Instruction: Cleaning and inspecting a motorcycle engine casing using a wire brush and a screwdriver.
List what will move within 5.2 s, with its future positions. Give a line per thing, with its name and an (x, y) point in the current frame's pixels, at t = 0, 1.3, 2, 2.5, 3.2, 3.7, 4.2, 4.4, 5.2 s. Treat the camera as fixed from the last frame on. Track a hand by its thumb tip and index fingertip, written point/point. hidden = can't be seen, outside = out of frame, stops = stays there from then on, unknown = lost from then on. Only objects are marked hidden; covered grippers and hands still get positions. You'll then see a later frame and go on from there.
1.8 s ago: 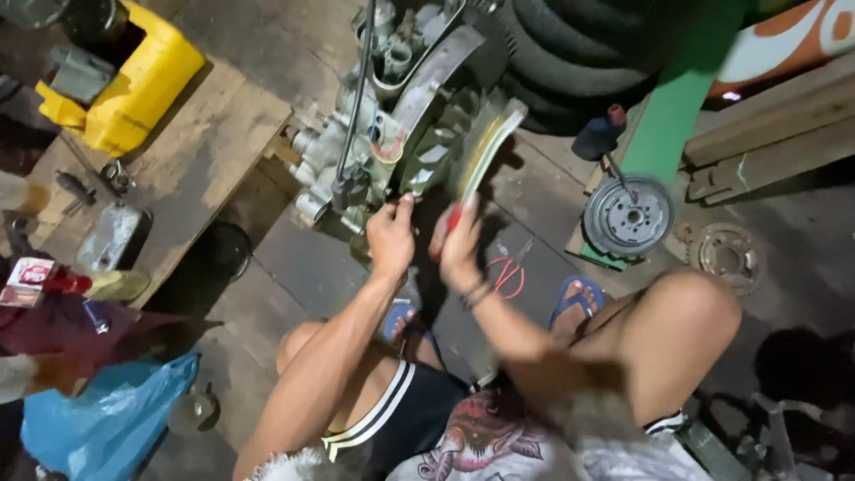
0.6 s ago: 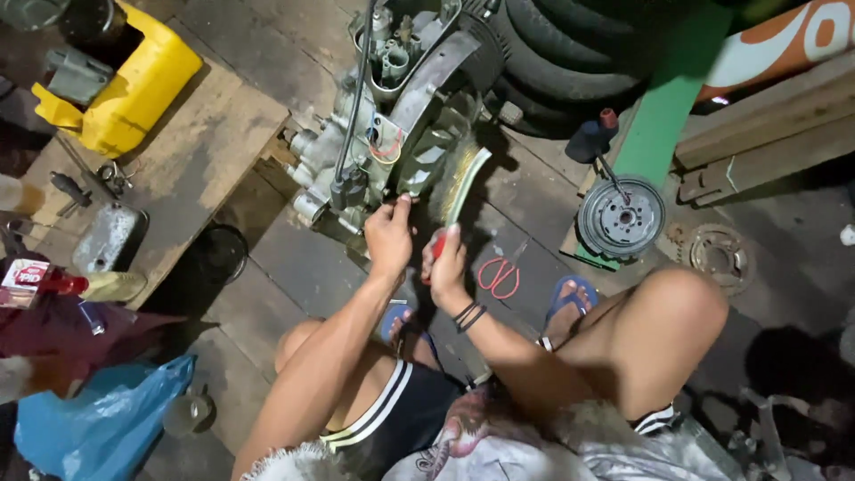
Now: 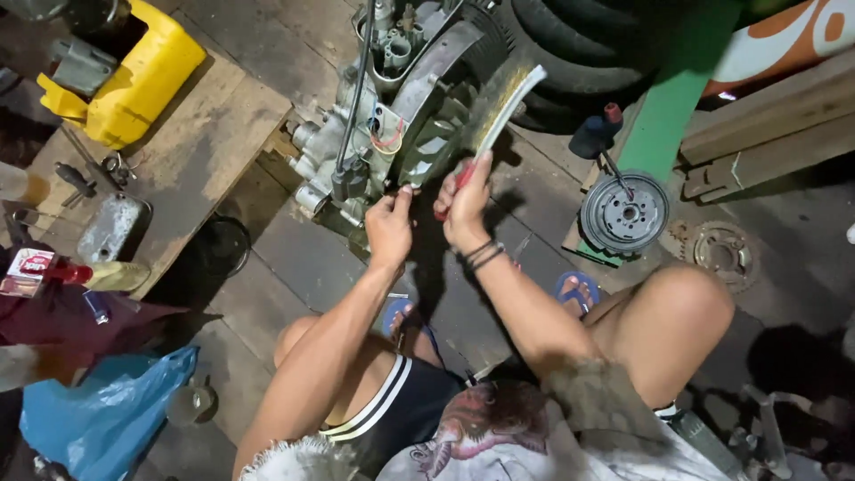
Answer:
red-handled wire brush: (488, 136) (452, 206) (473, 168) (442, 205) (466, 164) (470, 159) (451, 196) (485, 150) (482, 183)
left hand: (409, 190)/(414, 210) (407, 193)/(411, 218) (408, 198)/(409, 225) (405, 188)/(410, 209) (406, 186)/(413, 208) (408, 182)/(414, 203) (408, 183)/(417, 194) (410, 187)/(419, 198) (404, 166)/(418, 170)
right hand: (499, 150)/(463, 176) (456, 217)/(431, 243) (474, 189)/(446, 209) (448, 224)/(425, 237) (465, 192)/(440, 211) (469, 184)/(440, 206) (449, 217)/(424, 229) (486, 175)/(452, 200) (486, 212)/(464, 215)

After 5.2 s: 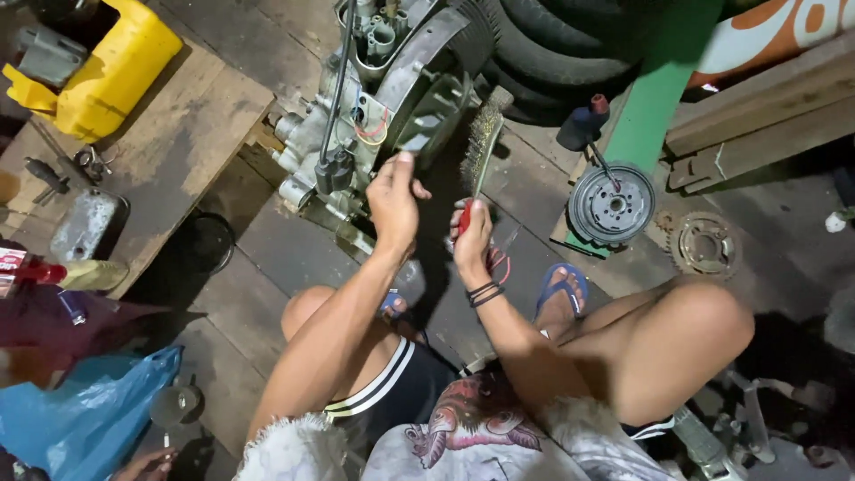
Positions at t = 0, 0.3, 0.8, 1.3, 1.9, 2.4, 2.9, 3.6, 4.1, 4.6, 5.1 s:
red-handled wire brush: (477, 174) (469, 190) (447, 197) (473, 149) (441, 200) (460, 169) (479, 145) (475, 146) (461, 173) (441, 202) (456, 174)
finned engine flywheel: (434, 114) (436, 114) (428, 124) (434, 133) stops
left hand: (402, 154)/(415, 159) (429, 173)/(426, 146) (415, 204)/(396, 166) (417, 213)/(404, 181) (421, 207)/(406, 180) (415, 204)/(408, 179) (415, 205)/(408, 185) stops
right hand: (482, 202)/(460, 206) (472, 219)/(449, 224) (459, 220)/(434, 234) (476, 176)/(439, 189) (446, 222)/(420, 240) (460, 196)/(441, 199) (481, 166)/(447, 180) (478, 170)/(442, 184) (468, 194)/(432, 209) (443, 224)/(422, 225) (453, 200)/(432, 206)

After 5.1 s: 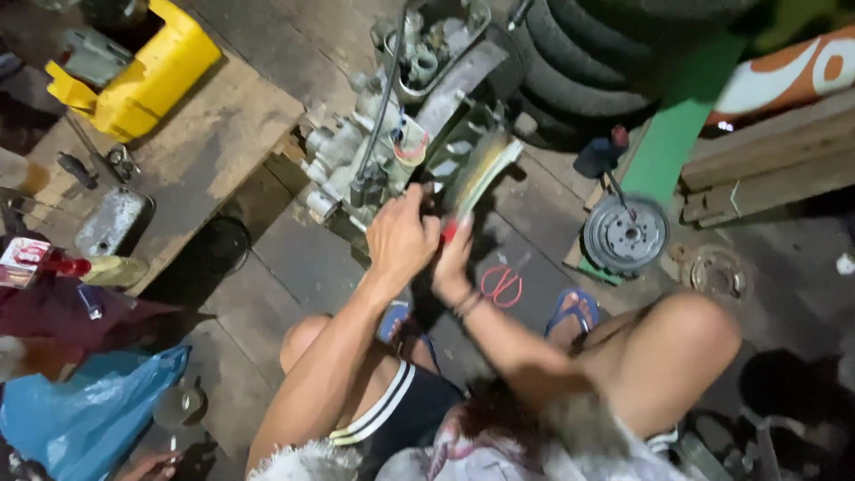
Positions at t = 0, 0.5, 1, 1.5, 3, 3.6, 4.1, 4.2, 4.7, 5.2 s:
red-handled wire brush: (472, 191) (507, 154) (473, 194) (467, 203) (463, 202) (475, 191) (468, 204) (467, 199) (493, 161) (461, 203)
right hand: (468, 216)/(446, 221) (514, 173)/(474, 185) (470, 218)/(446, 221) (461, 227)/(448, 222) (461, 227)/(440, 228) (474, 216)/(450, 223) (472, 217)/(444, 224) (466, 220)/(447, 216) (503, 180)/(462, 194) (457, 222)/(438, 223)

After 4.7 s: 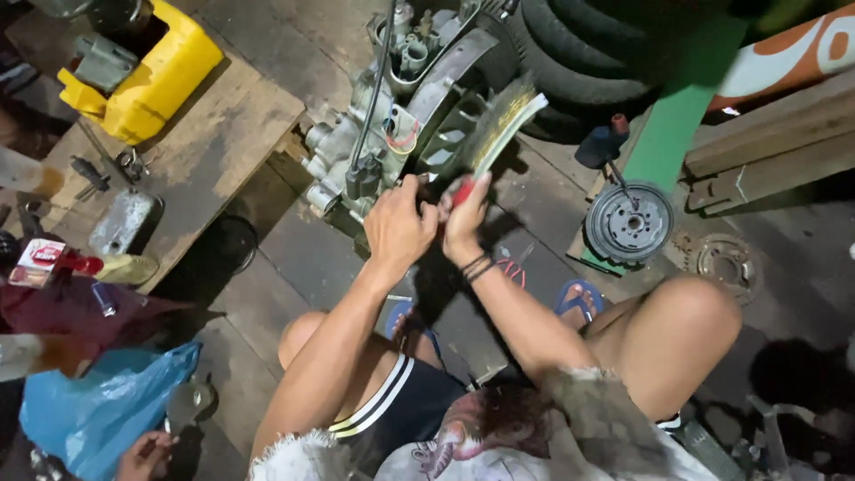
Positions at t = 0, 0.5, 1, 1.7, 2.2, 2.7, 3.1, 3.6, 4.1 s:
red-handled wire brush: (488, 152) (457, 195) (640, 28) (626, 64) (694, 28) (659, 111) (544, 95) (499, 122) (500, 123)
left hand: (428, 205)/(417, 196) (426, 203)/(416, 193) (422, 207)/(414, 177) (436, 206)/(434, 194) (411, 186)/(420, 199) (407, 177)/(417, 185) (407, 179)/(420, 195) stops
right hand: (497, 170)/(458, 186) (453, 214)/(435, 216) (639, 48)/(608, 48) (668, 101)/(670, 81) (716, 74)/(762, 28) (781, 31)/(793, 11) outside/(622, 21) (589, 14)/(556, 46) (596, 19)/(555, 41)

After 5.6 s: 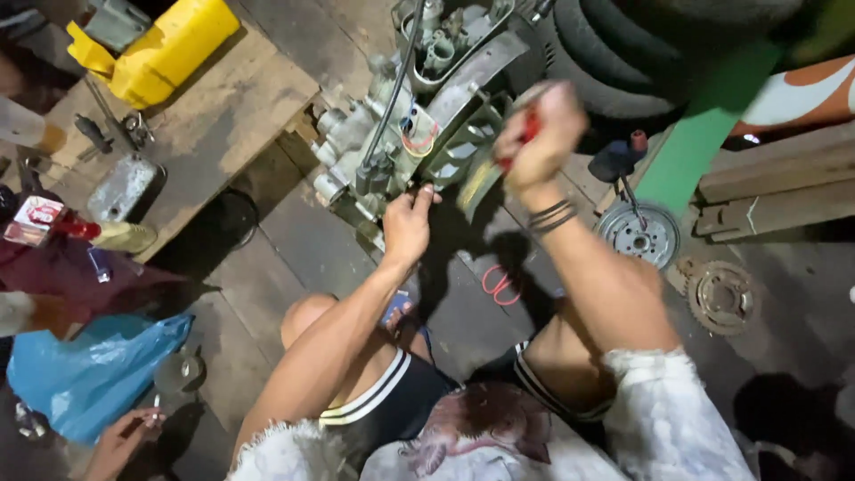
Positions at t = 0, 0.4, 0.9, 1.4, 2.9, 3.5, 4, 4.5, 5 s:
red-handled wire brush: (497, 168) (490, 168) (474, 178) (478, 179) (516, 148) (502, 165) (499, 173) (497, 167) (496, 165)
right hand: (563, 85)/(524, 104) (531, 107)/(503, 120) (499, 121)/(475, 137) (523, 124)/(494, 137) (619, 44)/(586, 67) (559, 91)/(546, 111) (561, 120)/(527, 144) (538, 129)/(511, 151) (524, 125)/(509, 148)

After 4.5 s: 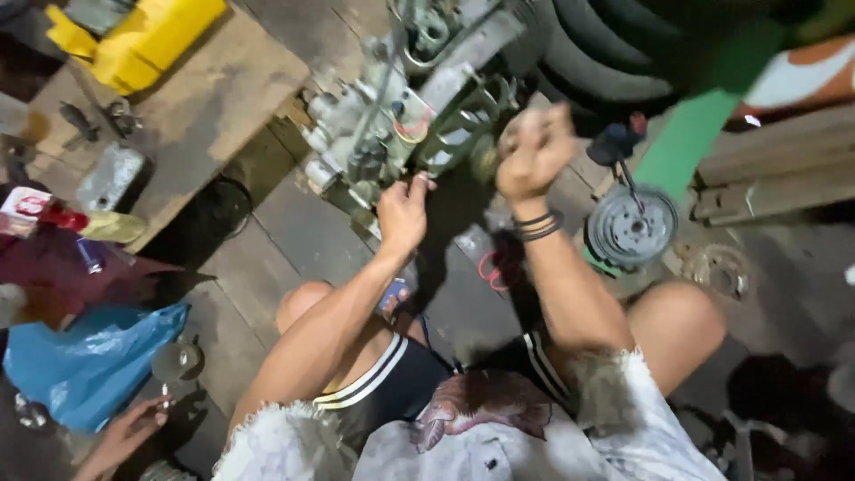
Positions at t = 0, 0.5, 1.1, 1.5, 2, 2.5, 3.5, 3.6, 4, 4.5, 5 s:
red-handled wire brush: (494, 155) (494, 152) (477, 164) (501, 161) (517, 147) (508, 158) (647, 153) (647, 148) (617, 155) (585, 155) (576, 158)
left hand: (422, 181)/(431, 192) (426, 181)/(436, 192) (421, 174)/(430, 188) (423, 182)/(422, 203) (425, 184)/(434, 194) (426, 187)/(429, 202) (415, 165)/(427, 181) (415, 161)/(430, 173) (420, 160)/(433, 169) (419, 175)/(433, 195) (427, 184)/(436, 202)
right hand: (536, 115)/(509, 137) (522, 110)/(506, 135) (512, 119)/(494, 138) (580, 110)/(552, 126) (569, 107)/(549, 124) (531, 117)/(524, 136) (699, 66)/(693, 92) (706, 66)/(694, 87) (655, 85)/(647, 106) (622, 77)/(616, 101) (610, 82)/(606, 106)

